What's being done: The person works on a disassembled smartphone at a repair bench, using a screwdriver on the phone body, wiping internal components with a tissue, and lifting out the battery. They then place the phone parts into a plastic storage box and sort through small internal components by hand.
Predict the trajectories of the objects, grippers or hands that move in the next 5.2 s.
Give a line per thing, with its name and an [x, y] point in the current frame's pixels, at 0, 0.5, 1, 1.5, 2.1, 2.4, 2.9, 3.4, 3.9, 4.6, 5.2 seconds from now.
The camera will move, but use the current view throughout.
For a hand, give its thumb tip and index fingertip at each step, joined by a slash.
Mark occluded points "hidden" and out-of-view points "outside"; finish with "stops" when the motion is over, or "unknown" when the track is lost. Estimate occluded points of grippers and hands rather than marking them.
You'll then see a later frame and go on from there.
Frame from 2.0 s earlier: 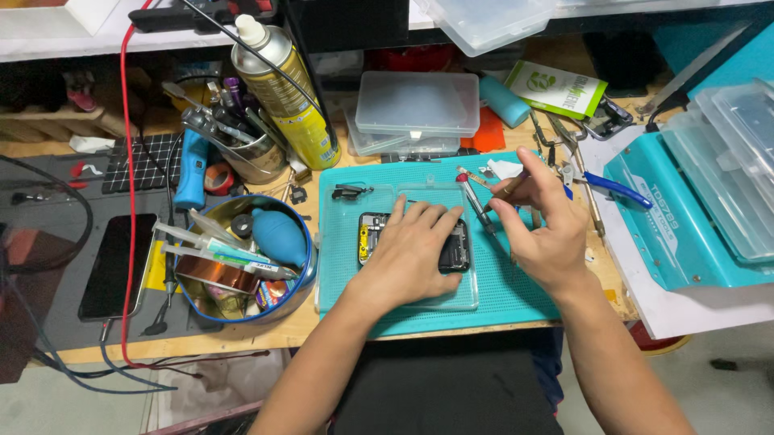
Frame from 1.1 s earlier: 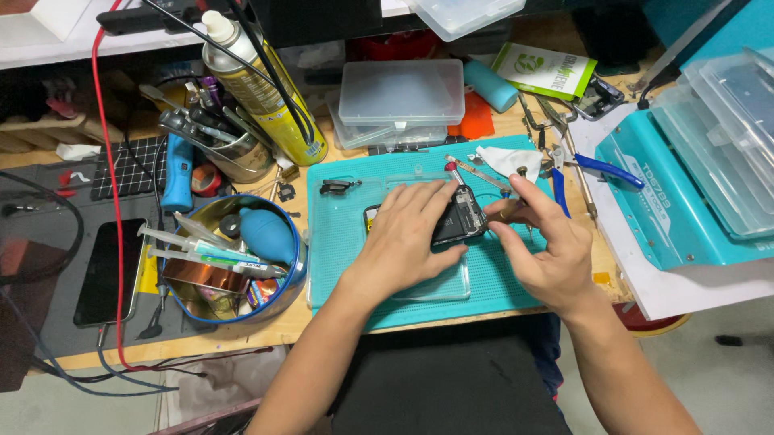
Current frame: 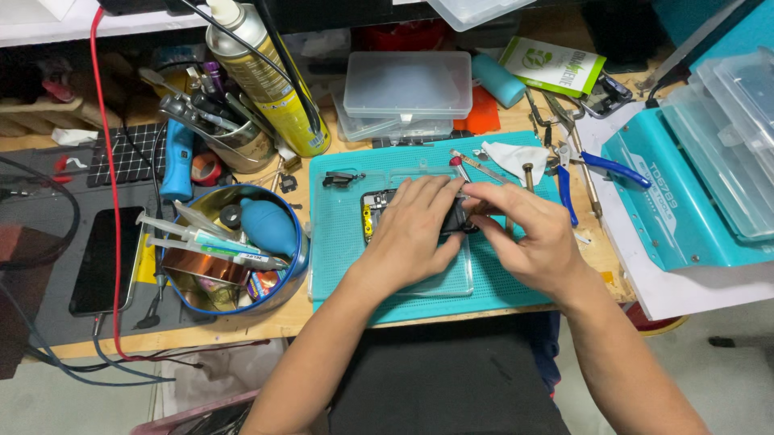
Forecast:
brass precision screwdriver: [476, 209] [472, 198] [478, 198] [472, 199] [492, 206] [489, 204] [480, 202] [474, 201] [483, 195] [476, 201] [492, 200]
left hand: [459, 239]/[458, 177] [461, 238]/[458, 176] [460, 238]/[458, 177] [457, 240]/[457, 179] [461, 238]/[457, 178] [462, 238]/[457, 176] [466, 238]/[457, 179] [464, 237]/[458, 182] [466, 236]/[458, 181] [463, 238]/[465, 218] [465, 240]/[468, 219]
right hand: [474, 221]/[467, 182] [470, 213]/[469, 173] [472, 207]/[478, 167] [460, 223]/[473, 167] [479, 214]/[498, 161] [478, 214]/[493, 163] [473, 212]/[478, 175] [467, 218]/[476, 171] [481, 208]/[482, 168] [470, 220]/[477, 170] [487, 211]/[503, 165]

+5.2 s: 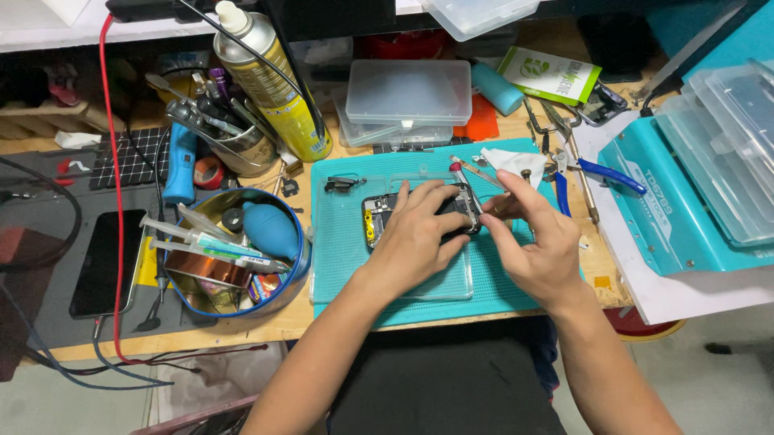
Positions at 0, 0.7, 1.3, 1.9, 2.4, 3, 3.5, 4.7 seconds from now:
left hand: [465, 245]/[467, 224] [465, 244]/[468, 224] [465, 245]/[466, 224] [465, 245]/[467, 223] [464, 243]/[462, 192] [464, 242]/[453, 183] [465, 240]/[454, 185] [466, 244]/[470, 223]
right hand: [486, 217]/[502, 171] [481, 219]/[492, 175] [478, 217]/[480, 179] [471, 210]/[488, 173] [483, 211]/[485, 171] [480, 218]/[477, 177] [477, 221]/[477, 178] [489, 214]/[501, 174]

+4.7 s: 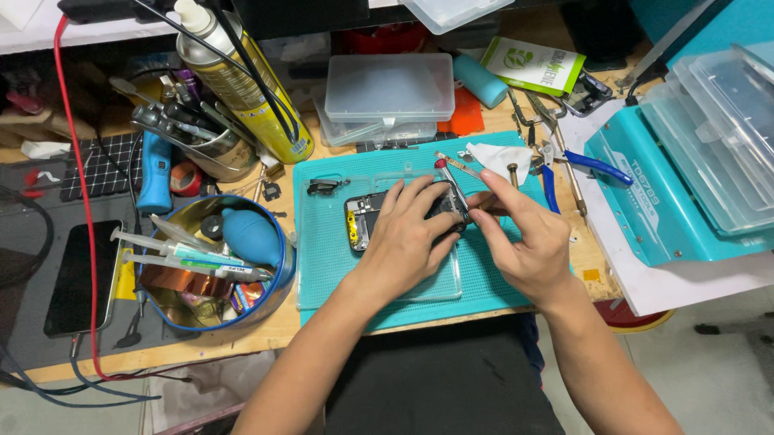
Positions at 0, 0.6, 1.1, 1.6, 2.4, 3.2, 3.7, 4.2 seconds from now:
brass precision screwdriver: [478, 202] [476, 201] [475, 200] [472, 206] [472, 200] [476, 198] [523, 195] hidden
left hand: [455, 241]/[458, 219] [456, 241]/[459, 217] [456, 240]/[459, 219] [454, 239]/[459, 215] [457, 238]/[462, 216] [458, 239]/[461, 216] [432, 243]/[422, 174] [409, 251]/[406, 168]
right hand: [476, 210]/[486, 170] [473, 210]/[480, 172] [474, 208]/[481, 171] [461, 209]/[475, 170] [472, 208]/[470, 168] [471, 205]/[483, 158] [518, 215]/[529, 164] [459, 238]/[461, 165]

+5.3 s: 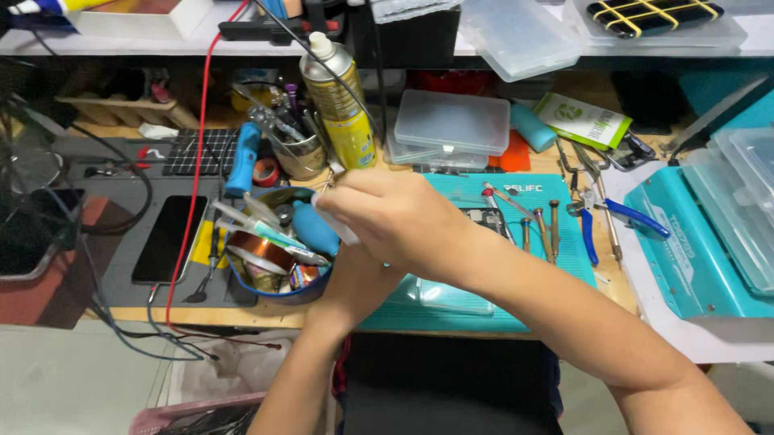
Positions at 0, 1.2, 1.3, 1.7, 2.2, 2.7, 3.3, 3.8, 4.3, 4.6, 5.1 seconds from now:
opened black smartphone: [453, 230] [454, 227] [453, 223] [463, 209] [462, 236] [451, 235] [437, 233] [430, 238] [442, 247] stops
white tissue: [335, 217] hidden hidden [516, 184] [455, 213] [440, 207] [437, 240] [490, 229] [461, 212] [445, 218] [431, 279]
left hand: [415, 256]/[401, 214] [449, 259]/[422, 174] [451, 255]/[419, 170] [455, 236]/[412, 163] [422, 193]/[473, 188] [410, 197]/[463, 192] [394, 212]/[445, 196] [410, 218]/[442, 189] [421, 230]/[447, 215] [394, 210]/[457, 204] [384, 209]/[464, 201]

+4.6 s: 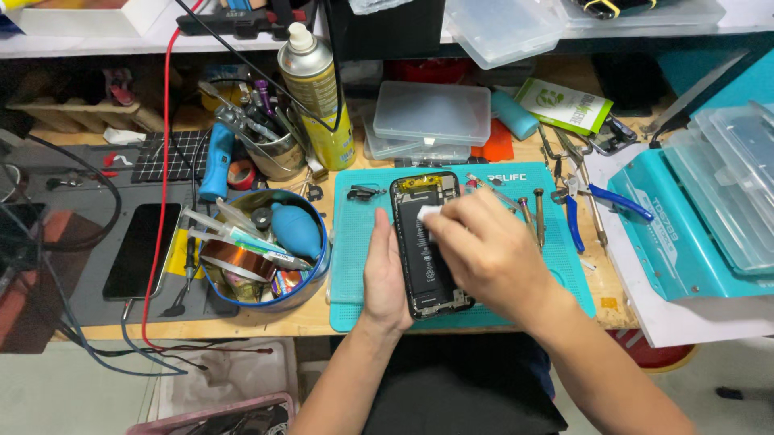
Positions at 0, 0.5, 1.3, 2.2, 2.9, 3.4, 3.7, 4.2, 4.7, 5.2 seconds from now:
opened black smartphone: [432, 244] [432, 239] [424, 232] [422, 235] [437, 248] [427, 240] [416, 224] [385, 199] [395, 191] [435, 219]
white tissue: [429, 214] [419, 277] [439, 251] [482, 195] [473, 193] [468, 199] [463, 238] [444, 253] [474, 219] [480, 218]
left hand: [377, 208]/[441, 198] [367, 207]/[448, 194] [365, 199]/[437, 182] [414, 216]/[440, 208] [444, 240]/[450, 225] [424, 223]/[433, 209] [412, 206]/[419, 193] [366, 184]/[370, 168] [370, 180]/[381, 166] [430, 216]/[430, 188]
right hand: [439, 241]/[428, 224] [428, 288]/[421, 272] [443, 275]/[432, 255] [488, 211]/[487, 199] [466, 192]/[475, 184] [470, 198]/[465, 187] [460, 221]/[453, 217] [461, 231]/[455, 227] [478, 216]/[476, 205] [479, 215]/[474, 202]

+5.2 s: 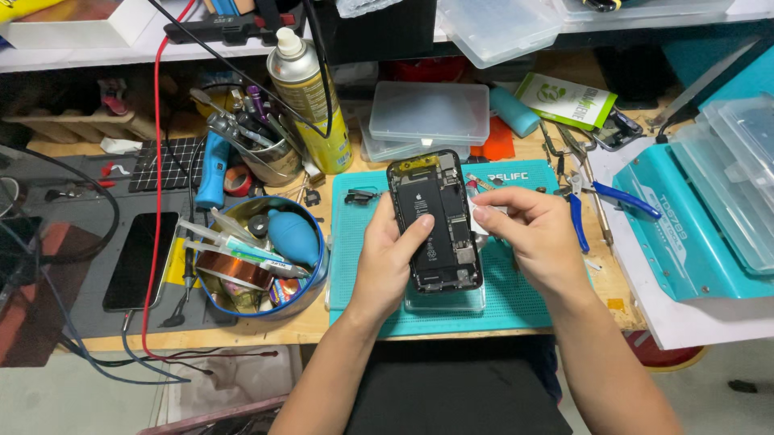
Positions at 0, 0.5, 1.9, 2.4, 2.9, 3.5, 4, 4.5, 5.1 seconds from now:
opened black smartphone: [434, 221] [435, 232] [437, 235] [414, 240] [420, 251] [432, 236] [426, 235] [422, 243] [427, 242]
white tissue: [481, 219] [469, 219] [471, 224] [461, 189] [453, 181] [467, 203] [467, 205] [461, 169] [466, 181]
left hand: [430, 218]/[429, 189] [456, 241]/[413, 174] [453, 258]/[433, 177] [414, 241]/[444, 194] [418, 243]/[458, 219] [445, 248]/[430, 177] [438, 233]/[434, 174] [418, 213]/[460, 228] [432, 223]/[459, 219]
right hand: [480, 216]/[474, 202] [469, 215]/[467, 199] [467, 189]/[466, 183] [475, 182]/[478, 161] [457, 190]/[456, 180] [460, 193]/[462, 181] [486, 187]/[475, 178] [473, 191]/[467, 171] [467, 185]/[473, 176]

